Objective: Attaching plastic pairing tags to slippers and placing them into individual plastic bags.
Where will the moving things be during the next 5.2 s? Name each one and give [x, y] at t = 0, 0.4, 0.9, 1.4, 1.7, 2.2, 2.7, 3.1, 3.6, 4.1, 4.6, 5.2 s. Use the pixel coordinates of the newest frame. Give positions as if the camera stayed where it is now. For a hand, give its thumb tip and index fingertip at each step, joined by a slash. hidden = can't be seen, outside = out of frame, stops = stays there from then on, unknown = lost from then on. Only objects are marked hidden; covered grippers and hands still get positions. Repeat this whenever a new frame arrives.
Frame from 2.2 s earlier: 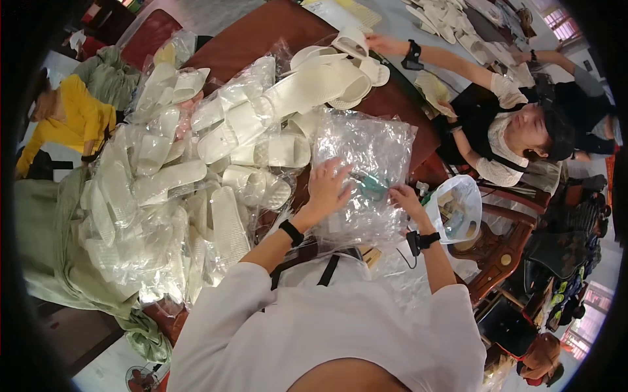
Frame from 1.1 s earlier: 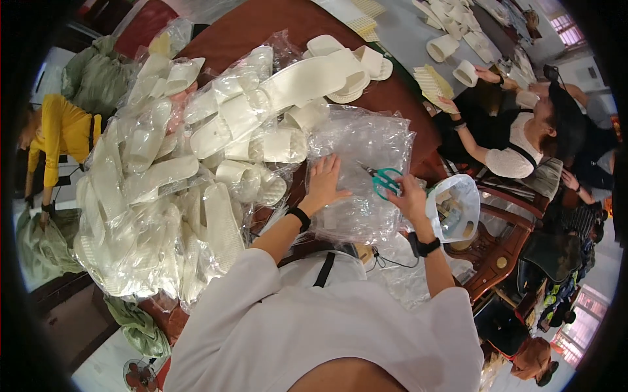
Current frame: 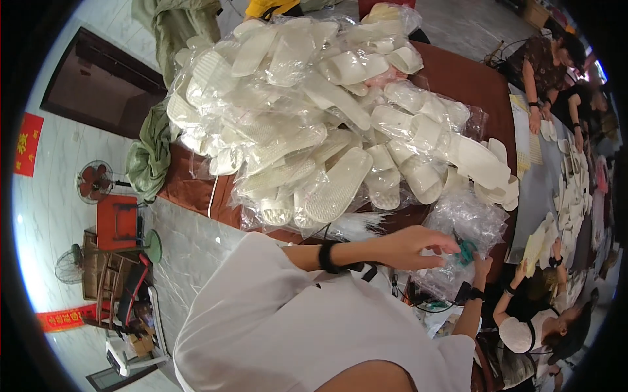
teal scissors: [464, 249] [464, 249] [464, 249] [464, 249] [464, 249] [464, 249] [464, 249] [464, 249] [464, 249] [464, 249] [460, 252] [489, 279]
clear plastic slipper bag: [337, 184] [337, 184] [345, 178] [402, 165] [425, 143] [463, 133] [541, 163] [484, 257] [443, 233] [448, 240] [448, 243] [452, 249]
white slipper: [339, 184] [339, 184] [340, 176] [382, 166] [394, 151] [421, 146] [468, 202] [434, 195] [431, 161] [438, 192] stops
white slipper: hidden hidden hidden [411, 168] [423, 155] [435, 165] [464, 207] stops
left hand: [438, 265]/[454, 249] [259, 205]/[246, 181] [310, 229]/[305, 185] [373, 171]/[374, 151] [397, 136]/[394, 123] [456, 97]/[438, 79] [537, 110]/[538, 95] [427, 237]/[456, 199] [422, 148]/[429, 129] [421, 255]/[436, 239] [426, 250]/[435, 233] [424, 252]/[441, 231]
right hand: [474, 253]/[488, 253] [399, 232]/[409, 209] [353, 200]/[346, 190] [435, 161]/[435, 147] [465, 141]/[463, 137] [499, 146]/[495, 143] [550, 201]/[544, 192] [521, 262]/[515, 261] [467, 239]/[463, 243] [474, 241]/[466, 245] [453, 260]/[461, 254] [481, 290]/[490, 284]

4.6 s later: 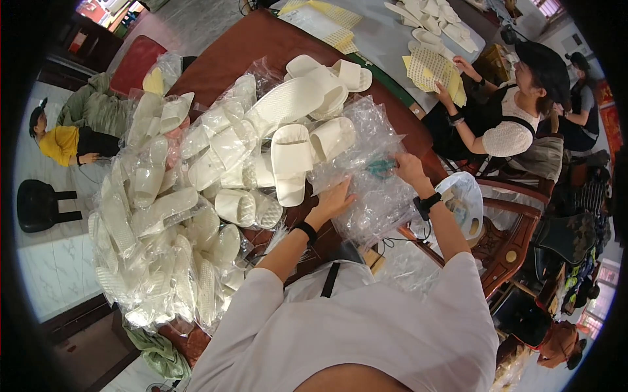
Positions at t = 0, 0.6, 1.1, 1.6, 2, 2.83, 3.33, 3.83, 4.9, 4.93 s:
teal scissors: [379, 168] [426, 161] [386, 167] [381, 169] stops
white slipper: [290, 163] [290, 163] [290, 163] [294, 159] [291, 159] [246, 232] [259, 237] [271, 246] [264, 260] [264, 260]
white slipper: [329, 141] [329, 141] [329, 141] [329, 141] [332, 141] [295, 227] [299, 232] stops
left hand: [354, 196]/[348, 174] [357, 197]/[351, 167] [351, 215]/[352, 209] [301, 166]/[296, 168] [289, 162]/[288, 166] [254, 249]/[256, 246] [266, 247]/[266, 244] [277, 254]/[284, 249] [271, 212]/[270, 211] [271, 212]/[270, 211]
right hand: [391, 171]/[391, 159] [439, 168]/[439, 155] [401, 170]/[400, 158] [340, 123]/[336, 112] [321, 138]/[337, 118] [296, 229]/[273, 205] [271, 211]/[262, 200] [274, 203]/[273, 201] [274, 208]/[275, 204] [274, 208]/[274, 204]

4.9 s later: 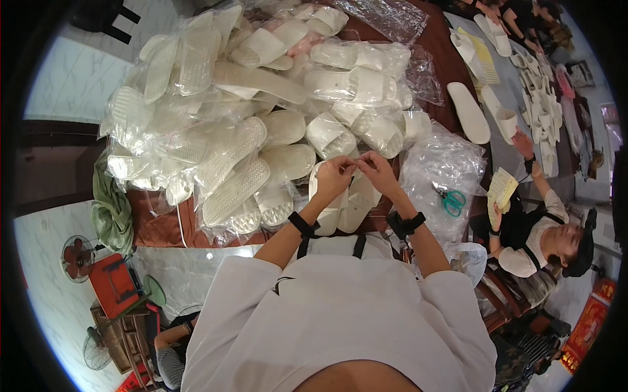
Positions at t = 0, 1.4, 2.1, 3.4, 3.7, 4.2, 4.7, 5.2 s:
white slipper: [328, 199] [328, 199] [328, 199] [334, 195] [328, 198] [424, 106] [474, 101] [474, 107]
white slipper: [360, 199] [360, 199] [360, 199] [363, 193] [360, 198] [435, 156] [456, 127] [453, 128]
thin plastic pairing tag: [355, 162] [359, 159] [350, 189] hidden hidden hidden hidden hidden
left hand: [354, 165]/[352, 163] [352, 158]/[349, 156] [353, 170]/[352, 158] [342, 195]/[341, 177] [335, 190]/[329, 181] [372, 117]/[374, 109] [390, 188]/[378, 179] [405, 184]/[395, 176]
right hand: [357, 164]/[358, 161] [367, 163]/[370, 159] [353, 211]/[357, 210] [367, 186]/[379, 167] [342, 210]/[351, 171] [422, 134]/[451, 112] [476, 110]/[479, 124] [495, 170]/[498, 168]

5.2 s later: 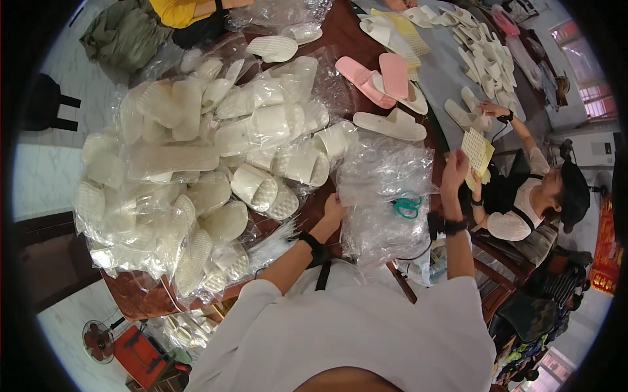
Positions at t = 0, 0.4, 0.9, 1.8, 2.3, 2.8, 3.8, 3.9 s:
clear plastic slipper bag: [194, 263] [194, 263] [194, 263] [191, 267] [203, 255] [196, 270] [255, 212] [254, 211]
white slipper: [194, 261] [194, 261] [194, 261] [190, 266] [200, 257] [190, 276] [249, 239] [246, 238]
white slipper: hidden hidden [225, 226] [225, 226] [230, 223] [217, 249] [271, 202] [268, 201]
left hand: [355, 199]/[345, 193] [332, 210]/[334, 205] [336, 211]/[325, 205] [196, 282]/[185, 275] [199, 288]/[177, 282] [170, 290]/[160, 289] [226, 223]/[220, 220] [223, 220]/[217, 218]
right hand: [450, 152]/[454, 148] [410, 183]/[414, 178] [435, 186]/[441, 188] [313, 220]/[314, 206] [219, 244]/[206, 240] [227, 234]/[221, 232] [281, 185]/[280, 175] [280, 182]/[278, 173]

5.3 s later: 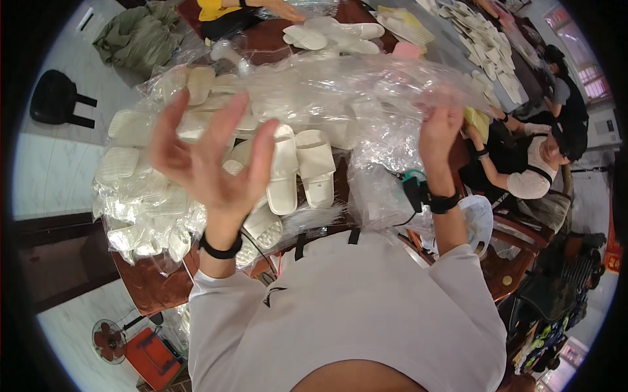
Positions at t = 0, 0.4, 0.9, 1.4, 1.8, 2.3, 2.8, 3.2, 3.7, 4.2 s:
teal scissors: [410, 177] [410, 177] [410, 177] [410, 177] [410, 177] [410, 177] [407, 178] [456, 163] [414, 177] [411, 158]
clear plastic slipper bag: [363, 90] [468, 133] [439, 180] [437, 179] [398, 170] [396, 177] [391, 174] [394, 166] hidden hidden
left hand: [265, 116]/[238, 99] [370, 182]/[376, 171] [387, 210]/[368, 175] [386, 205]/[388, 203] [378, 200]/[385, 180] [382, 186]/[386, 154] [378, 178]/[372, 141] [380, 175]/[371, 141] [383, 178]/[373, 141] [377, 174]/[368, 141]
right hand: [441, 90]/[434, 87] [502, 129]/[498, 129] [477, 160]/[476, 152] [487, 150]/[483, 153] [437, 159]/[438, 160] [437, 148]/[435, 148] [418, 176]/[416, 169] [459, 165]/[465, 157] [422, 178]/[423, 166] [416, 149]/[427, 144]

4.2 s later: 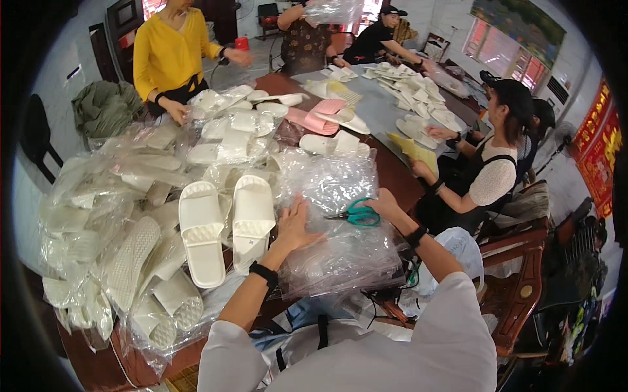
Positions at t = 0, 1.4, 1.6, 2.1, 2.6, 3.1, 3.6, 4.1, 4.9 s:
teal scissors: [359, 213] [321, 181] [308, 196] [332, 238] [333, 227] [321, 241] stops
stack of clear plastic bags: [336, 221] [369, 210] [385, 177] [420, 125] [417, 119] [421, 110] [407, 88] stops
white slipper: [202, 232] [202, 232] [202, 232] [202, 232] [202, 232] [202, 232] [204, 231] [222, 239] [265, 276]
white slipper: [252, 222] [252, 222] [252, 222] [252, 222] [252, 222] [252, 222] [252, 222] [293, 223] [308, 237]
left hand: [321, 237]/[304, 201] [300, 200]/[294, 195] [290, 210]/[287, 207] [314, 241]/[313, 242] [317, 233]/[314, 233] [250, 241]/[242, 214] [196, 222]/[178, 191] [196, 238]/[187, 203] [252, 278]/[233, 252]
right hand: [363, 202]/[375, 196] [415, 208]/[408, 201] [441, 165]/[430, 163] [456, 150]/[452, 142] [456, 140]/[452, 132] [446, 135]/[449, 128] [280, 222]/[278, 191] [303, 199]/[285, 185] [323, 239]/[311, 229]

